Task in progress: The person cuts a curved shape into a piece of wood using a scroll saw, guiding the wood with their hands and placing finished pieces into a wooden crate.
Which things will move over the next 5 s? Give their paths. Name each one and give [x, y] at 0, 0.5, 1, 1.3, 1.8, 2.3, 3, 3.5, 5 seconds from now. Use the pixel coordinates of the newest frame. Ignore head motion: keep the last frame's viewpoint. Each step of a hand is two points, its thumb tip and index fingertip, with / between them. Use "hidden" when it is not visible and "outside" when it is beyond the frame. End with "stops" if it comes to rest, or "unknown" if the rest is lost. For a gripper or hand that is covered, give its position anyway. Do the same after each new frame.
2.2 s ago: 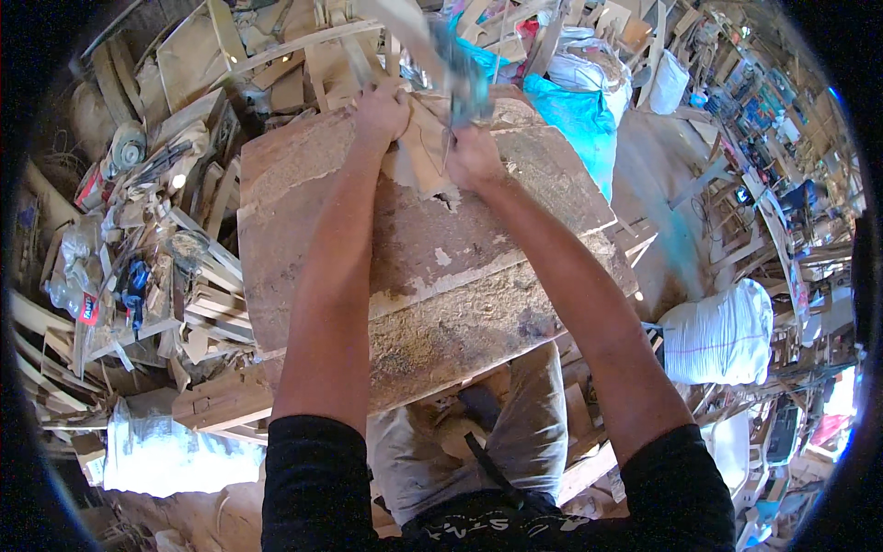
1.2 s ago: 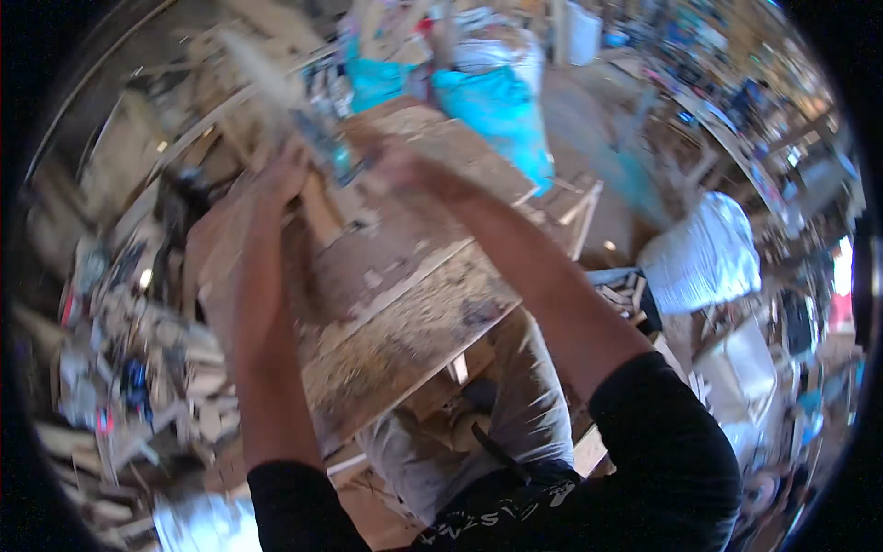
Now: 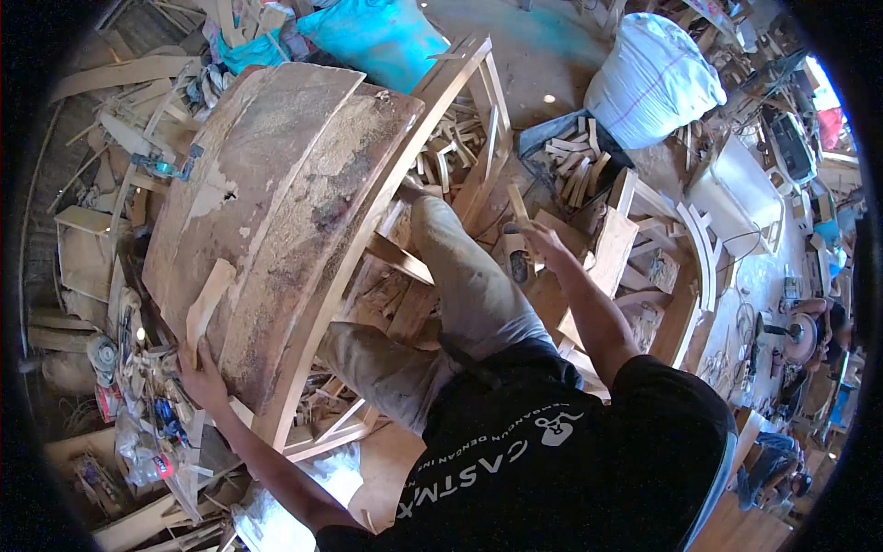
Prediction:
narrow curved wood piece: [206, 306] [205, 303] [230, 289] [229, 282] [221, 255] [215, 242] [214, 236] stops
wide wood offcut with knot: [520, 210] [458, 141] hidden hidden hidden hidden hidden hidden hidden
left hand: [201, 342]/[184, 341] [203, 340]/[180, 342] [231, 343]/[213, 337] [234, 324]/[215, 321] [215, 295]/[201, 293] [207, 283]/[192, 279] [204, 277]/[192, 273] [202, 274]/[187, 270] [199, 276]/[183, 273]
right hand: [521, 228]/[521, 223] [435, 157]/[455, 130] [455, 227]/[457, 235] [272, 318]/[269, 314] [198, 258]/[190, 241] [192, 249]/[183, 227] [188, 243]/[182, 219] stops

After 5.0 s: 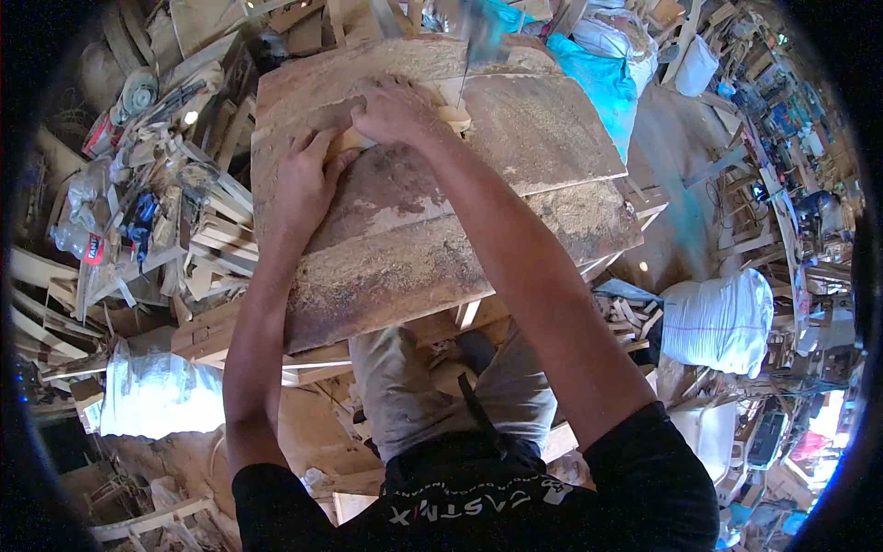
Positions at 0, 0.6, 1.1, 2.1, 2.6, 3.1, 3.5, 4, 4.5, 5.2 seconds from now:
narrow curved wood piece: [395, 128] [394, 125] [389, 125] [391, 122] [392, 119] [388, 120] [389, 119] [386, 116] [388, 174] [380, 152]
left hand: [352, 153]/[335, 130] [350, 151]/[336, 127] [350, 154]/[336, 132] [348, 151]/[339, 122] [352, 148]/[338, 123] [349, 151]/[335, 124] [350, 150]/[339, 122] [351, 152]/[338, 120] [343, 190]/[336, 132] [349, 169]/[337, 142]
right hand: [360, 106]/[367, 80] [361, 103]/[368, 78] [358, 104]/[364, 78] [353, 111]/[360, 80] [355, 105]/[360, 76] [353, 104]/[358, 76] [352, 108]/[357, 79] [349, 106]/[353, 73] [395, 273]/[382, 238] [365, 128]/[374, 100]

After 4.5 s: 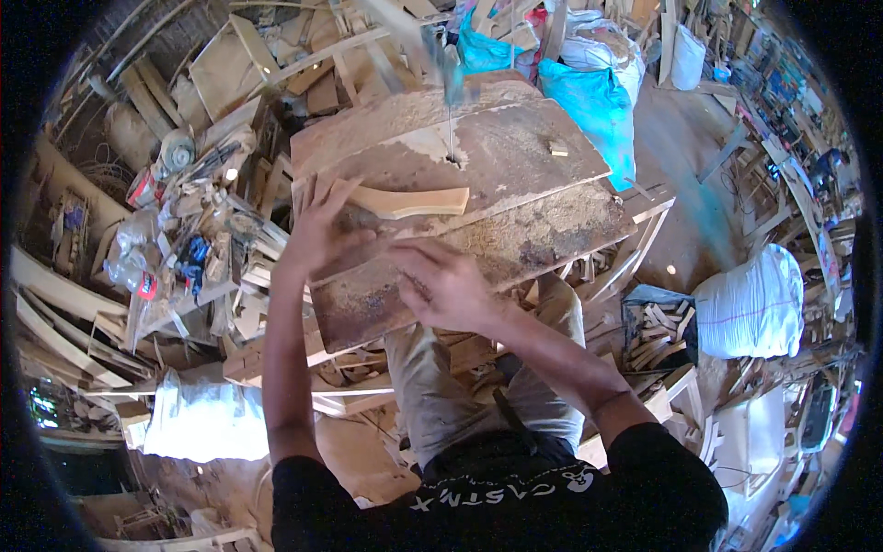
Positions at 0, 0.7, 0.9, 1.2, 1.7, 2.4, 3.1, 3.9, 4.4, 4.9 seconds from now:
narrow curved wood piece: [400, 204] [394, 190] [396, 184] [398, 181] [399, 178] [401, 175] [397, 173] [400, 174] [396, 174] [390, 169]
left hand: [367, 221]/[355, 177] [370, 206]/[358, 186] [372, 200]/[362, 181] [371, 196]/[362, 178] [369, 191]/[361, 175] stops
right hand: [409, 276]/[396, 249] [379, 172]/[383, 149] [381, 168]/[383, 140] [384, 164]/[387, 140] [382, 161]/[384, 133] [382, 158]/[384, 133] [381, 159]/[383, 133] [382, 158]/[383, 132] [384, 158]/[383, 132] [370, 164]/[377, 137]

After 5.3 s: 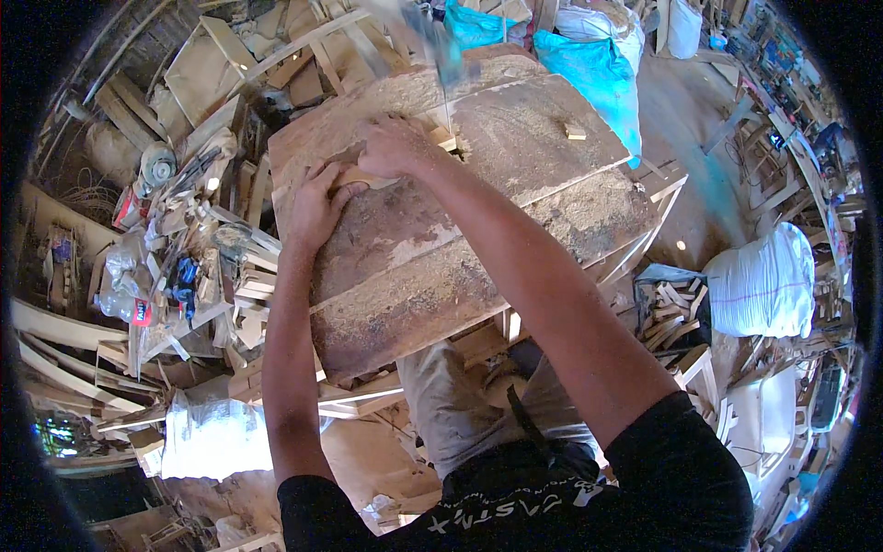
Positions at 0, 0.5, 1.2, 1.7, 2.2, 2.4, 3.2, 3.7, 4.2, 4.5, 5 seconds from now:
narrow curved wood piece: [386, 166] [390, 166] [391, 165] [389, 165] [382, 156] [330, 198] [640, 337] [627, 380] [642, 407] stops
left hand: [363, 187]/[345, 166] [363, 192]/[349, 168] [362, 188]/[346, 170] [362, 188]/[346, 165] [351, 187]/[338, 165] [309, 222]/[294, 200] [562, 372]/[564, 331] [270, 273]/[240, 251] unknown
right hand: [372, 157]/[369, 126] [363, 160]/[365, 122] [363, 159]/[363, 122] [363, 161]/[360, 119] [354, 165]/[354, 122] [471, 269]/[460, 231] [561, 363]/[567, 320] [604, 382]/[606, 391] [629, 371]/[633, 369] [575, 414]/[577, 409] [607, 433]/[611, 447]

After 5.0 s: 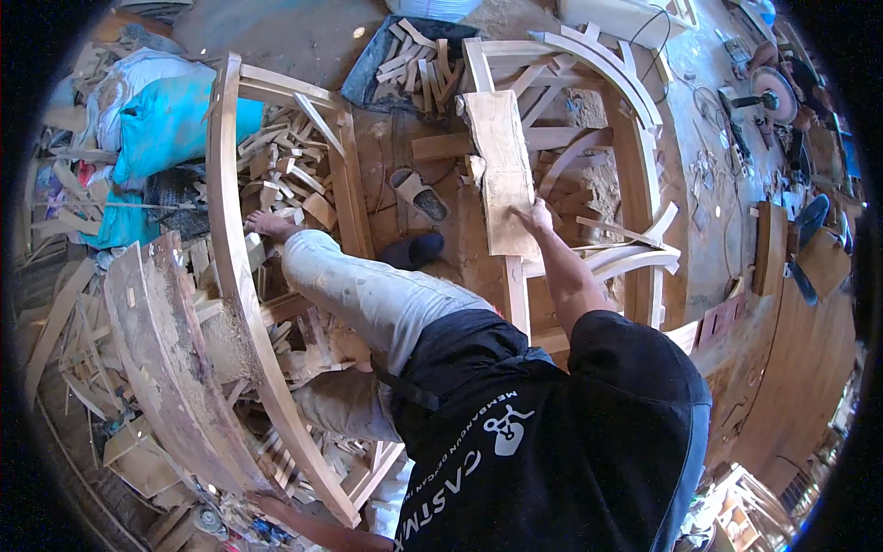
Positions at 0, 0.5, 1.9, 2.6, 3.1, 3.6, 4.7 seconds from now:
large plank with bark edge: [502, 172] [510, 163] [233, 384] [215, 396] [198, 382] [189, 378] [186, 362]
right hand: [506, 209]/[536, 200] [534, 175]/[553, 174] [159, 357]/[142, 352] [176, 329]/[152, 321] [153, 329]/[133, 310] [144, 327]/[128, 310] [134, 305]/[125, 298]

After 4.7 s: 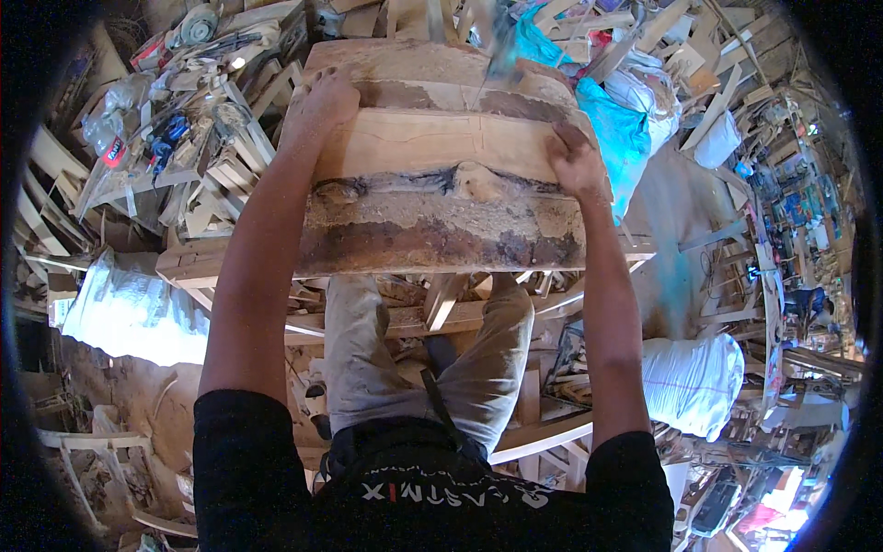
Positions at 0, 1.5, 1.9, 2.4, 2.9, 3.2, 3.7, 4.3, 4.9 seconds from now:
large plank with bark edge: [453, 152] [444, 150] [449, 149] [444, 147] [438, 144] [442, 144] [441, 140] stops
right hand: [554, 140]/[560, 125] [549, 124]/[556, 111] [552, 125]/[559, 114] [550, 126]/[556, 114] [546, 120]/[551, 109] [548, 121]/[554, 108] [546, 118]/[552, 106] stops

